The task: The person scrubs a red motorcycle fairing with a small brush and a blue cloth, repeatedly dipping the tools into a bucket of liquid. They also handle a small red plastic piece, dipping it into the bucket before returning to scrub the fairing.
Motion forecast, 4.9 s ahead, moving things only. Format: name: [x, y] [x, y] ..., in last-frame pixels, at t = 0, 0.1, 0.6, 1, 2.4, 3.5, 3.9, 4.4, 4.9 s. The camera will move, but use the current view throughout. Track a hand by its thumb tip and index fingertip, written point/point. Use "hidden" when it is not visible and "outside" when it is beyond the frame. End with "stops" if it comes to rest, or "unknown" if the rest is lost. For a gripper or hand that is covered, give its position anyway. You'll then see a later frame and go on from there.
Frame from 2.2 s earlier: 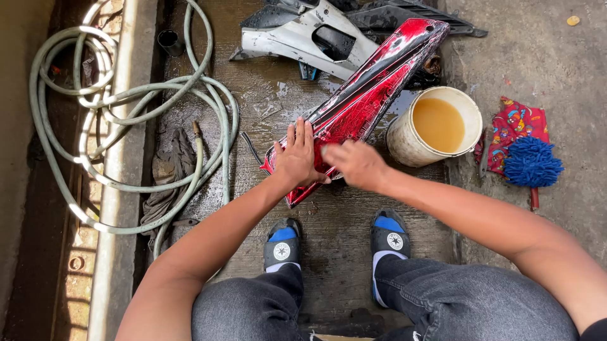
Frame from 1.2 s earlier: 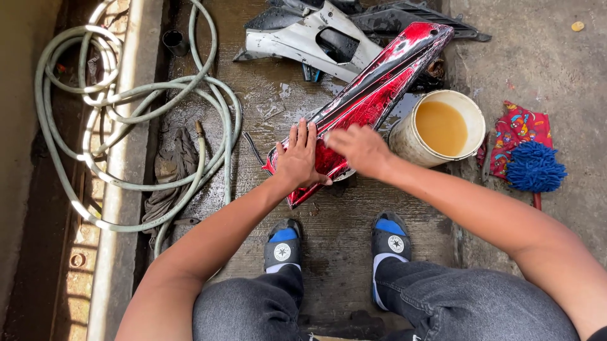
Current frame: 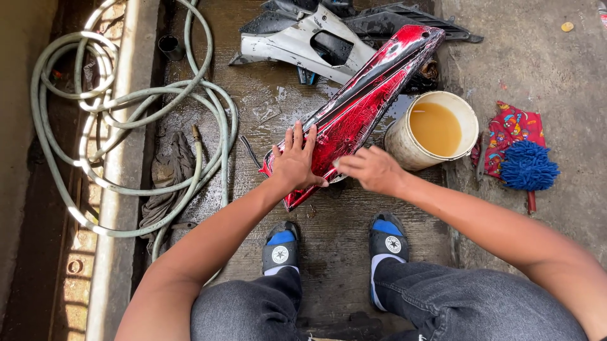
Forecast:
small red-handled brush: [337, 164] [348, 146] [340, 164] [353, 137] [326, 140] [333, 130] [333, 130] [330, 135] [343, 120]
right hand: [357, 165]/[336, 165] [366, 150]/[348, 148] [358, 166]/[340, 164] [366, 143]/[352, 139] [341, 151]/[326, 144] [348, 139]/[334, 134] [349, 138]/[335, 134] [349, 139]/[330, 142] [359, 124]/[342, 124]

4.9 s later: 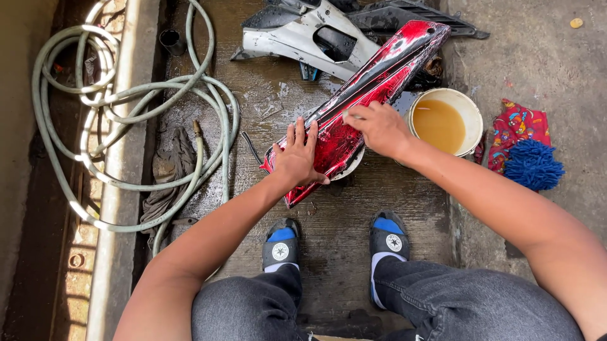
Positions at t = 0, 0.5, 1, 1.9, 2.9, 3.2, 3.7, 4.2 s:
small red-handled brush: [346, 117] [342, 129] [332, 136] [342, 138] [344, 156] [346, 157] [365, 133] [360, 141]
right hand: [362, 121]/[346, 120] [361, 129]/[343, 134] [349, 140]/[332, 140] [361, 142]/[342, 144] [362, 161]/[343, 159] [361, 166]/[347, 161] [377, 141]/[363, 136] [373, 149]/[359, 145]

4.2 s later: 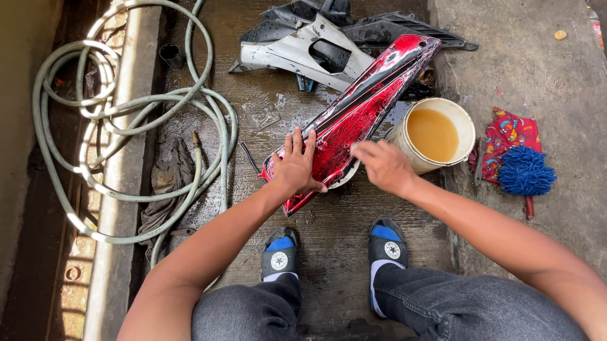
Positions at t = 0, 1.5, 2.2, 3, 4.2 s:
small red-handled brush: [355, 149] [340, 143] [338, 131] [355, 116] [356, 118]
right hand: [368, 156]/[354, 153] [353, 154]/[342, 148] [353, 138]/[338, 135] [369, 126]/[353, 122] [376, 124]/[357, 123]

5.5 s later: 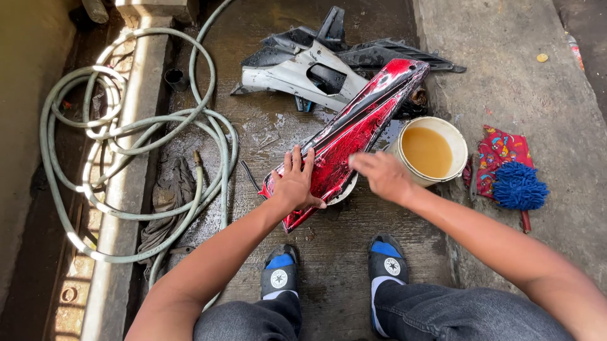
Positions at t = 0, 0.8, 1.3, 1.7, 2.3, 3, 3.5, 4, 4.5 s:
small red-handled brush: [353, 161] [342, 176] [352, 162] [350, 163] [359, 140] [338, 147] [347, 143] [346, 148] [356, 139]
right hand: [368, 164]/[350, 162] [360, 180]/[340, 176] [363, 172]/[352, 165] [362, 173]/[349, 169] [371, 151]/[356, 142] [354, 160]/[337, 151] [363, 151]/[345, 147] [360, 157]/[344, 153] [369, 148]/[355, 143]

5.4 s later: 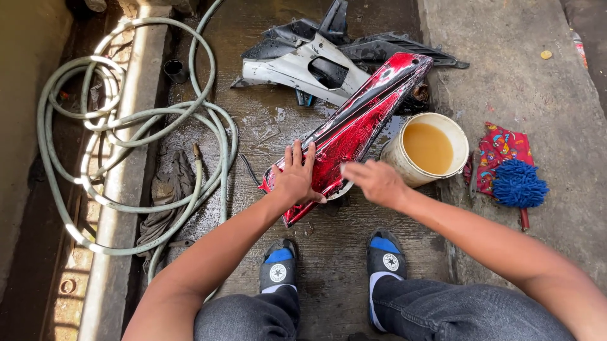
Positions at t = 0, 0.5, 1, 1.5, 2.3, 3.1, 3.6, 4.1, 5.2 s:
red motorcycle fairing: [347, 134] [348, 136] [347, 136] [346, 135] [347, 136] [331, 154] [327, 155] stops
small red-handled brush: [344, 170] [352, 158] [352, 146] [329, 162] [390, 139] [382, 164] [369, 148] [339, 152] [349, 135]
right hand: [361, 174]/[342, 169] [367, 165]/[349, 161] [365, 152]/[350, 148] [345, 175]/[330, 166] [386, 119]/[389, 118] [372, 147]/[377, 147] [368, 159]/[362, 143] [351, 168]/[335, 158] [360, 150]/[346, 141]

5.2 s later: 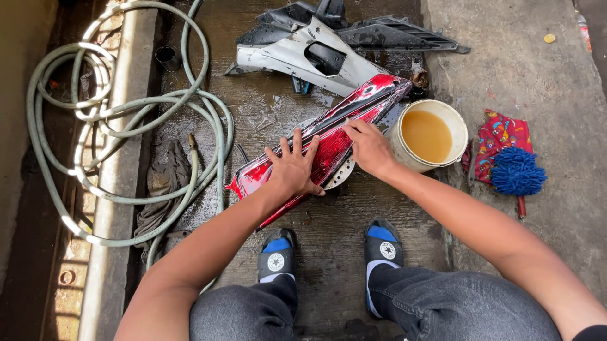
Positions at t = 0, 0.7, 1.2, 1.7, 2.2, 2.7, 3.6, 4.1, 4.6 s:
small red-handled brush: [346, 124] [344, 137] [335, 158] [346, 153] [345, 153] [342, 148] [347, 125] [335, 130] [328, 150]
right hand: [357, 139]/[343, 130] [355, 153]/[341, 144] [348, 171]/[331, 162] [356, 167]/[341, 158] [356, 166]/[342, 157] [353, 162]/[338, 153] [355, 141]/[342, 131] [346, 145]/[330, 137] [341, 159]/[323, 154]

